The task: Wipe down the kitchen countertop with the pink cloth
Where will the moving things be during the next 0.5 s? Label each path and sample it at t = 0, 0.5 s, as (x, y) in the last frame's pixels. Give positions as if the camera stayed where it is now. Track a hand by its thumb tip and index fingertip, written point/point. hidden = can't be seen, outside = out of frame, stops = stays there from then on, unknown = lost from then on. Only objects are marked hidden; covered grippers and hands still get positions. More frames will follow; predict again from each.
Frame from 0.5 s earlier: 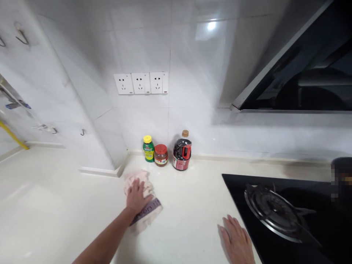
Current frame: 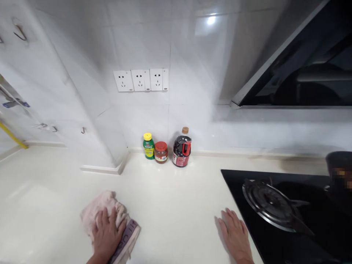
pink cloth with purple stripe: (110, 226) (184, 214)
left hand: (122, 221)/(114, 209) (199, 218)/(191, 197)

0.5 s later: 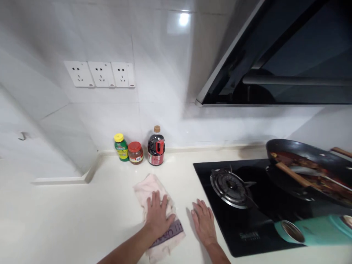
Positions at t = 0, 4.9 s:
pink cloth with purple stripe: (159, 216) (170, 209)
left hand: (173, 216)/(166, 197) (132, 224)/(134, 210)
right hand: (193, 213)/(192, 204) (169, 198)/(174, 192)

